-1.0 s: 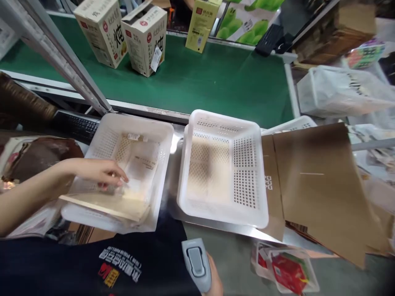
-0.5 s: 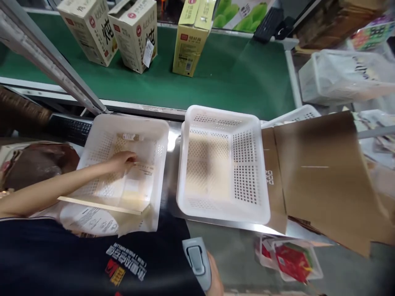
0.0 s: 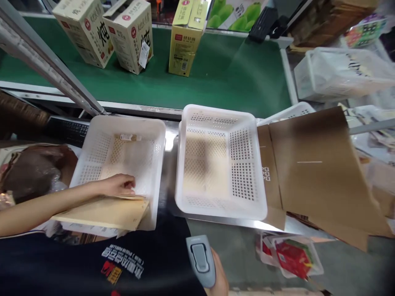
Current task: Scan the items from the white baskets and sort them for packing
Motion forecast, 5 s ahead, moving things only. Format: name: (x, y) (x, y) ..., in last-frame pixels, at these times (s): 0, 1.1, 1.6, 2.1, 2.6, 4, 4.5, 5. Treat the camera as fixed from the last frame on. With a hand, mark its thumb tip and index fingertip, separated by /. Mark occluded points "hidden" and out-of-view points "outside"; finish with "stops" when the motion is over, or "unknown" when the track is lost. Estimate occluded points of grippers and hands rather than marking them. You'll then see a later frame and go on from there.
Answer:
grey handheld barcode scanner: (201, 259) (224, 243) (286, 259) (262, 257) (363, 285) hidden hidden (248, 203)
small clear packet with white label: hidden (162, 148) (233, 207) (233, 207) (233, 207) hidden hidden hidden
flat tan paper pack: (105, 214) (105, 214) (105, 214) (106, 190) (146, 140) (238, 203) stops
white printed flat pouch: (86, 229) (86, 229) (86, 229) (86, 229) (86, 229) (132, 204) (153, 138) (320, 187)
left hand: (138, 194)/(132, 191) (162, 154)/(155, 150) (200, 214)/(191, 161) (85, 222)/(82, 213) (123, 200)/(149, 181) (132, 175)/(127, 166) (110, 136)/(105, 131) (221, 135)/(211, 145)
right hand: (199, 262)/(201, 245) (240, 255)/(225, 221) (284, 271)/(274, 250) (261, 265)/(254, 249) outside/(336, 270) unknown

